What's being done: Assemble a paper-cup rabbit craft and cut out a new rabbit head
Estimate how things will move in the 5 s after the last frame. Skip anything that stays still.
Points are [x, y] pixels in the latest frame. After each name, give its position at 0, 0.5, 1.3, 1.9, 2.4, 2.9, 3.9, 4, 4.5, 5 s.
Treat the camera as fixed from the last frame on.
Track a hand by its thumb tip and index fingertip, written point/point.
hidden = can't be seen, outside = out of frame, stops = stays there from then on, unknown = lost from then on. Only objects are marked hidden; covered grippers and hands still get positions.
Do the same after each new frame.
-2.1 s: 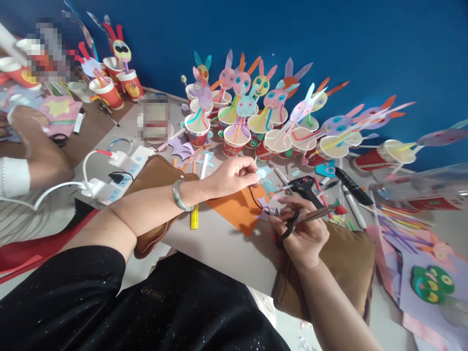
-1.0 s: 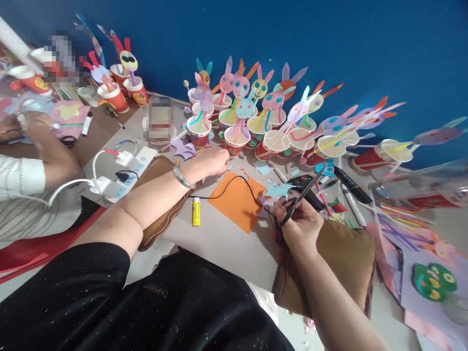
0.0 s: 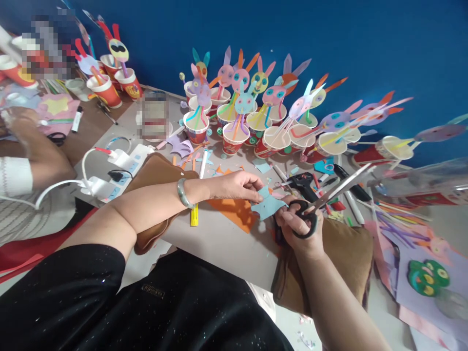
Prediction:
black-handled scissors: [316, 206] [305, 202] [292, 201] [323, 208] [315, 205] [293, 199] [276, 202] stops
light blue paper scrap with cut holes: [267, 204] [262, 192] [257, 206] [270, 199] [271, 189] [272, 183] stops
left hand: [268, 203]/[263, 197] [263, 184]/[258, 183] [264, 202]/[266, 202] [259, 202]/[245, 207] [272, 226]/[284, 201] [279, 189]/[264, 192] [276, 186]/[261, 192] [277, 187]/[262, 192] [277, 187]/[260, 190] [276, 188]/[256, 190]
right hand: [282, 212]/[288, 218] [274, 204]/[279, 214] [262, 203]/[267, 207] [285, 206]/[290, 217] [281, 201]/[281, 209] [271, 208]/[271, 211] [264, 218]/[262, 215] stops

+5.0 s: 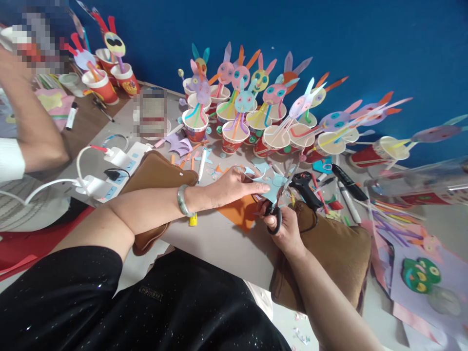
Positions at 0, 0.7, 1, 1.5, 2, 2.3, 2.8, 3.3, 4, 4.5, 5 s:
light blue paper scrap with cut holes: [271, 182] [271, 183] [271, 182] [270, 181] [267, 177] [265, 175] [264, 171] [263, 169] [263, 166] [262, 163] [261, 161]
left hand: [276, 188]/[256, 189] [279, 190]/[256, 191] [279, 190]/[259, 191] [276, 189]/[249, 191] [280, 186]/[253, 190] [277, 184]/[255, 187] [277, 179]/[253, 180] [274, 179]/[251, 174] [274, 176]/[264, 173] [271, 171]/[265, 170] [271, 167]/[261, 169]

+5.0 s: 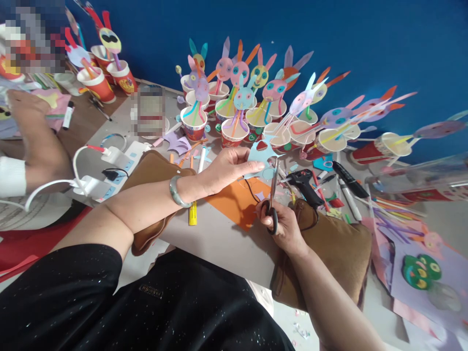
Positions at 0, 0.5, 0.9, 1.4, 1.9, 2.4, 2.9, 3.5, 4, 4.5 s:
black-handled scissors: [272, 199] [270, 199] [268, 199] [282, 195] [272, 198] [268, 199] stops
light blue paper scrap with cut holes: [261, 159] [264, 156] [265, 154] [276, 156] [276, 156] [265, 155] [263, 155] [266, 149] [268, 158] [268, 158]
left hand: [271, 165]/[261, 167] [272, 159]/[253, 167] [272, 156]/[254, 165] [258, 141]/[255, 143] [279, 190]/[266, 180] [275, 171]/[260, 176] [277, 174]/[258, 172] [271, 163]/[260, 164] [273, 175]/[262, 169] [273, 177]/[264, 172]
right hand: [261, 220]/[265, 222] [260, 221]/[265, 222] [258, 223]/[264, 223] [273, 210]/[271, 219] [262, 218]/[264, 221] [258, 218]/[262, 222] [258, 220]/[262, 222] stops

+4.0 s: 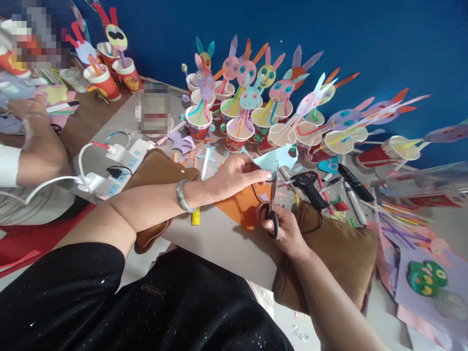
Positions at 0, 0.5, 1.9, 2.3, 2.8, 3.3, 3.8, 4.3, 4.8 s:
light blue paper scrap with cut holes: [276, 159] [276, 160] [277, 163] [277, 163] [278, 164] [277, 164] [276, 165] [279, 166] [278, 169]
left hand: [280, 176]/[268, 171] [280, 178]/[270, 174] [282, 180]/[268, 179] [281, 181]/[269, 180] [282, 180]/[269, 181] [279, 179]/[264, 182] stops

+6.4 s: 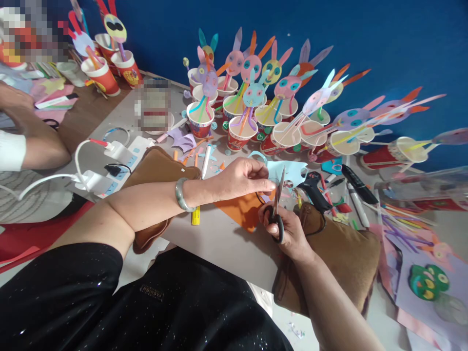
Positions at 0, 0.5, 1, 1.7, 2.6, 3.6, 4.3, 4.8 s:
light blue paper scrap with cut holes: [286, 173] [286, 172] [287, 172] [286, 174] [288, 174] [291, 175] [292, 177] [293, 179]

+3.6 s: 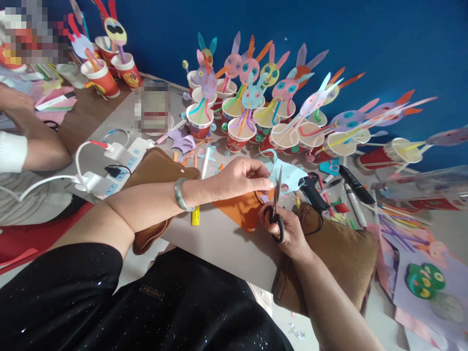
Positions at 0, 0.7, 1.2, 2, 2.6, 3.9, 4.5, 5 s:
light blue paper scrap with cut holes: [289, 175] [290, 177] [291, 180] [292, 186] stops

